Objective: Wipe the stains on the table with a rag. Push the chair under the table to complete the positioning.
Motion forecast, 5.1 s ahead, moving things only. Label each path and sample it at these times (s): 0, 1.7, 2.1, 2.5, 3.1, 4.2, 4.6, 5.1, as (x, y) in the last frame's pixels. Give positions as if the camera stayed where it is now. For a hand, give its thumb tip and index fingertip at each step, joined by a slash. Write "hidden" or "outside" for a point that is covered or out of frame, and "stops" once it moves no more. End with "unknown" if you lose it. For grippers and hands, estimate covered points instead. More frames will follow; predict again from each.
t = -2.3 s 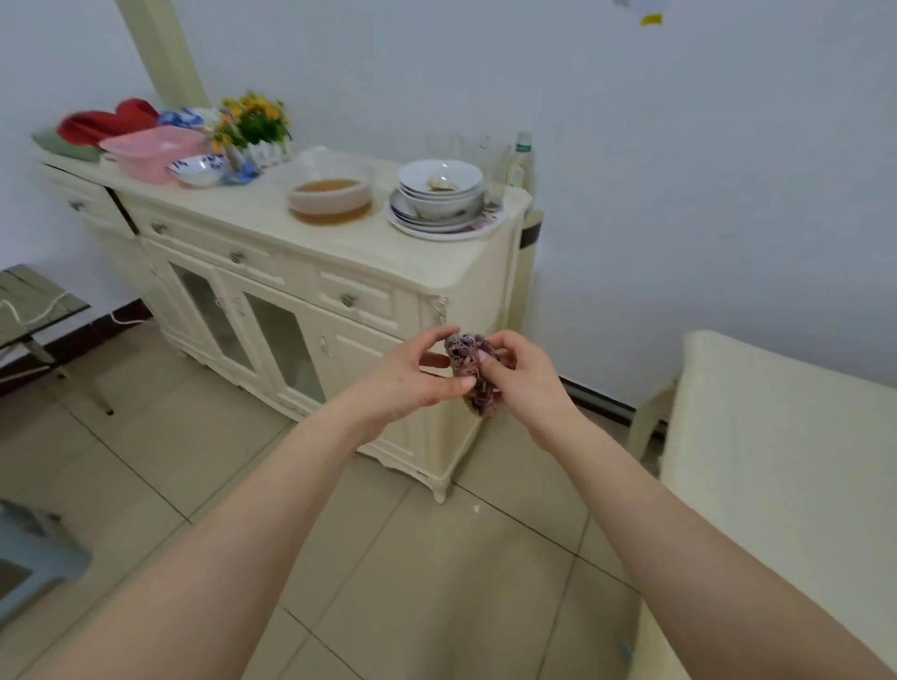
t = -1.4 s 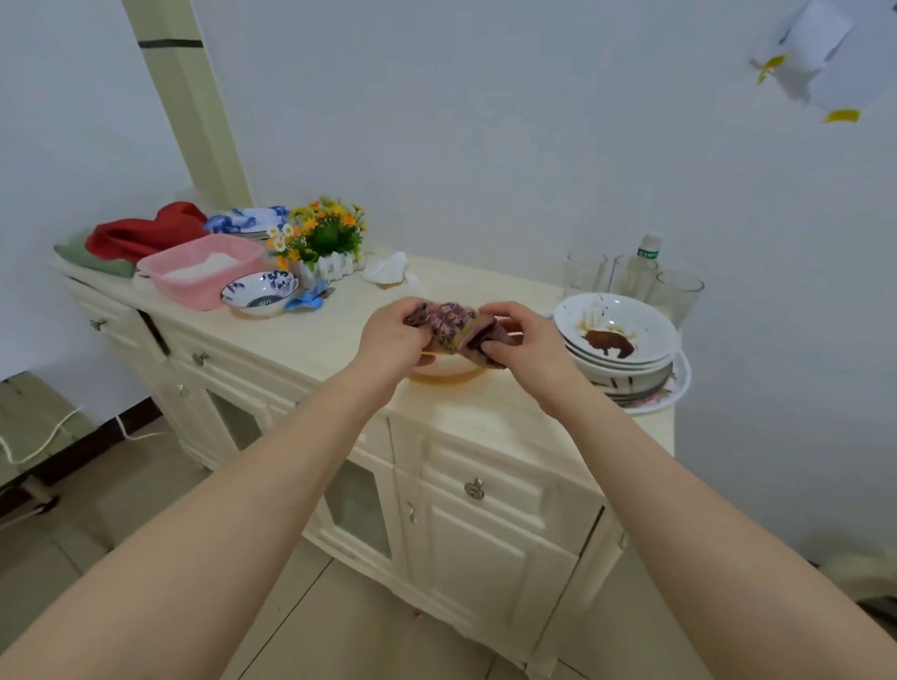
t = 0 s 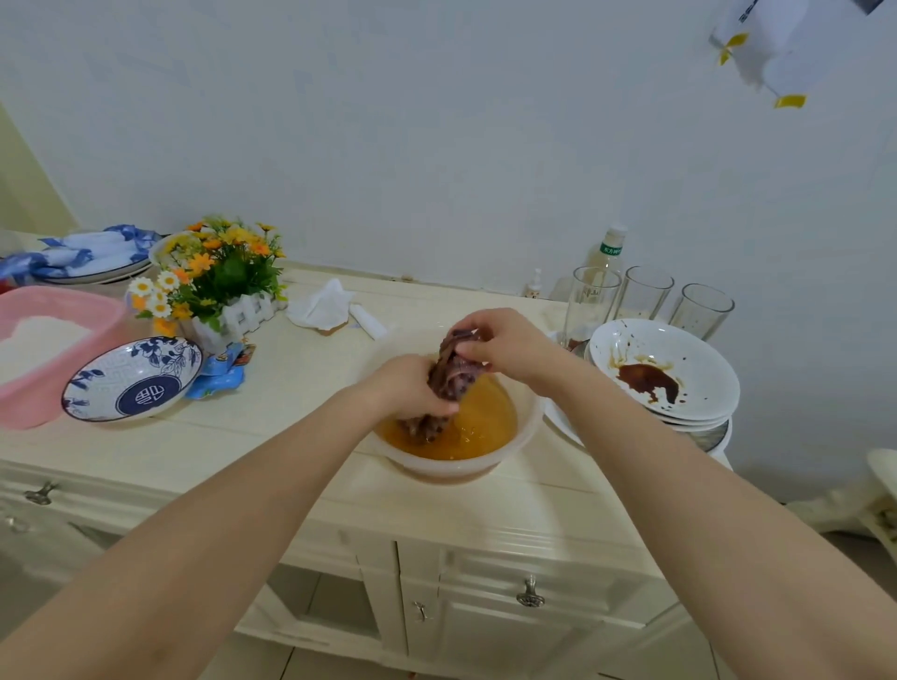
purple patterned rag: (448, 376) (447, 382) (481, 354) (634, 439) (653, 510) (724, 559) stops
left hand: (456, 403)/(448, 380) (444, 401)/(460, 386) (467, 387)/(478, 326) (653, 452)/(620, 372) (628, 518)/(643, 481) unknown
right hand: (460, 345)/(451, 338) (439, 330)/(449, 353) (479, 346)/(488, 340) (656, 393)/(665, 409) (697, 515)/(669, 487) unknown

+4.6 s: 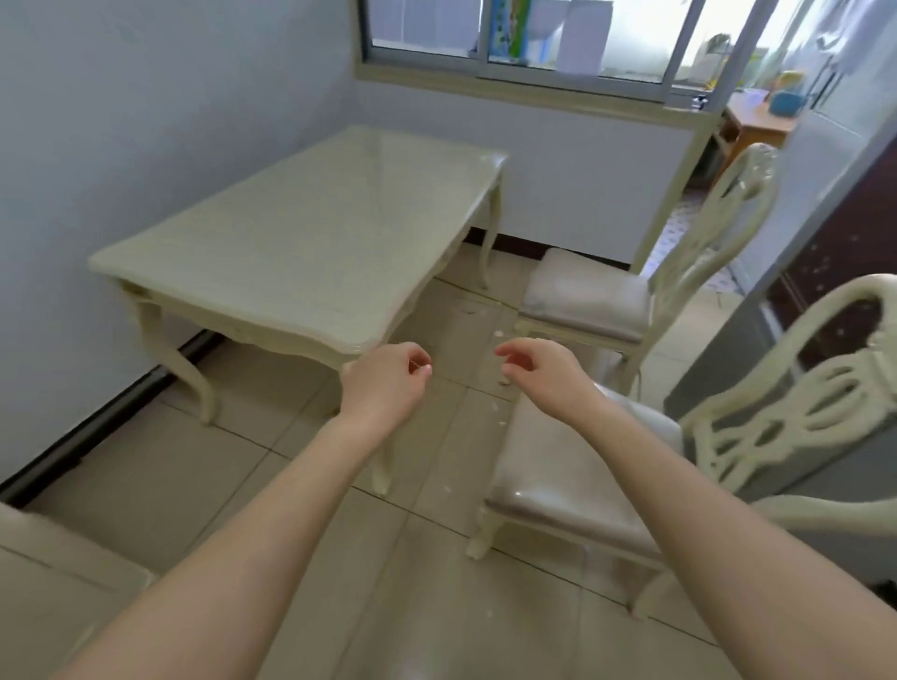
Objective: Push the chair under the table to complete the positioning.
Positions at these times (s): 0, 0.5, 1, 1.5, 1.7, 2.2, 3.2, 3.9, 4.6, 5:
cream carved dining chair: (680, 470) (680, 470) (680, 470) (680, 470) (682, 494) (672, 477) (654, 442) (628, 423) (570, 357) (534, 325)
left hand: (437, 359)/(441, 361) (665, 340)/(664, 343) (796, 315)/(789, 318) outside outside outside (823, 398)/(816, 352) (725, 378)/(721, 352) (584, 300)/(591, 275) (530, 273)/(529, 249)
right hand: (516, 365)/(504, 352) (730, 337)/(715, 322) (833, 301)/(809, 288) outside outside outside (850, 347)/(836, 316) (763, 336)/(757, 304) (633, 269)/(632, 241) (576, 247)/(575, 218)

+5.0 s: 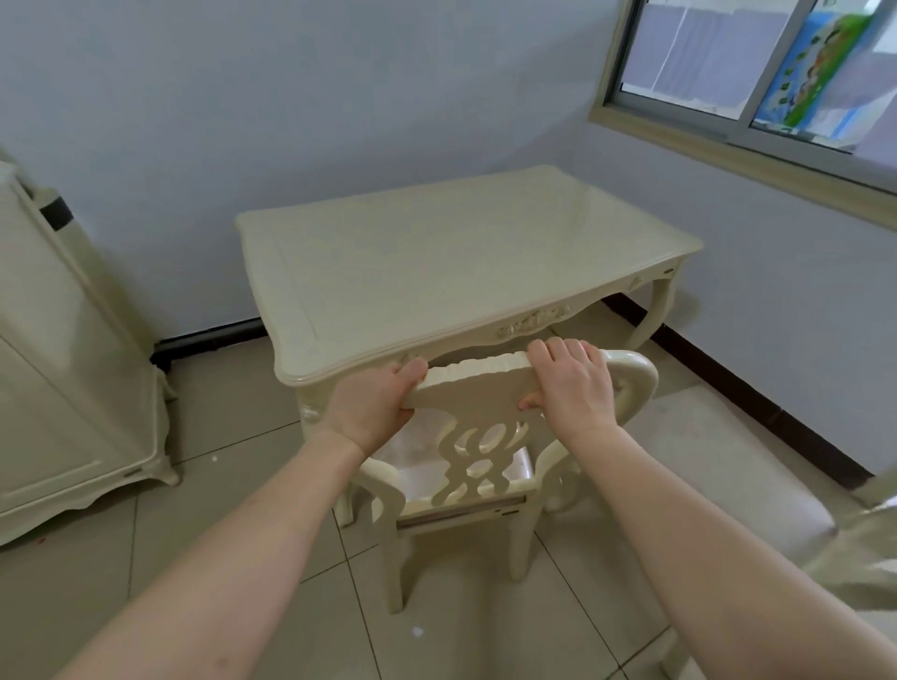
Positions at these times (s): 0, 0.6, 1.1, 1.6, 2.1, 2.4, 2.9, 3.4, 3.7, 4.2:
cream carved dining chair: (469, 470) (477, 441) (458, 419) (438, 392) (429, 378) (433, 377) (425, 378) stops
cream carved dining chair: (799, 526) (799, 526) (799, 526) (799, 526) (799, 526) (799, 526) (799, 526) (799, 526) (799, 526) (850, 528)
left hand: (409, 403)/(415, 372) (440, 364)/(437, 358) (403, 334)/(401, 331) (369, 310)/(378, 300) (359, 291)/(367, 280) (423, 282)/(415, 254) (655, 311)/(652, 294) outside outside outside
right hand: (522, 406)/(541, 364) (567, 347)/(568, 308) (531, 326)/(544, 295) (498, 295)/(510, 264) (482, 279)/(494, 248) (488, 270)/(493, 241) (725, 292)/(710, 284) outside outside outside

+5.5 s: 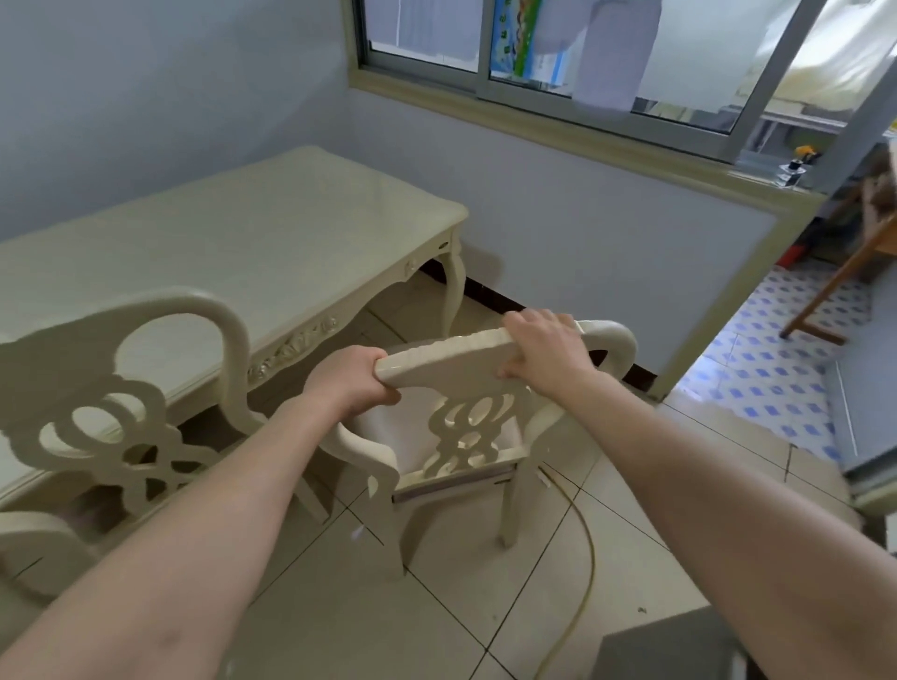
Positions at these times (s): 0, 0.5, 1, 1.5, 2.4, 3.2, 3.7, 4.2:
cream carved dining chair: (462, 442) (443, 435) (415, 402) (393, 360) (389, 318) (374, 322) (378, 319) (380, 317)
left hand: (397, 400)/(392, 389) (392, 404)/(386, 398) (362, 343)/(363, 340) (333, 282)/(328, 274) (348, 230)/(346, 223) (333, 216)/(335, 205) (374, 192)/(345, 206) (366, 196)/(353, 195)
right hand: (493, 371)/(502, 335) (483, 364)/(496, 324) (451, 306)/(455, 271) (411, 256)/(413, 221) (408, 204)/(408, 171) (392, 191)/(390, 175) (401, 188)/(393, 175) (407, 189)/(400, 170)

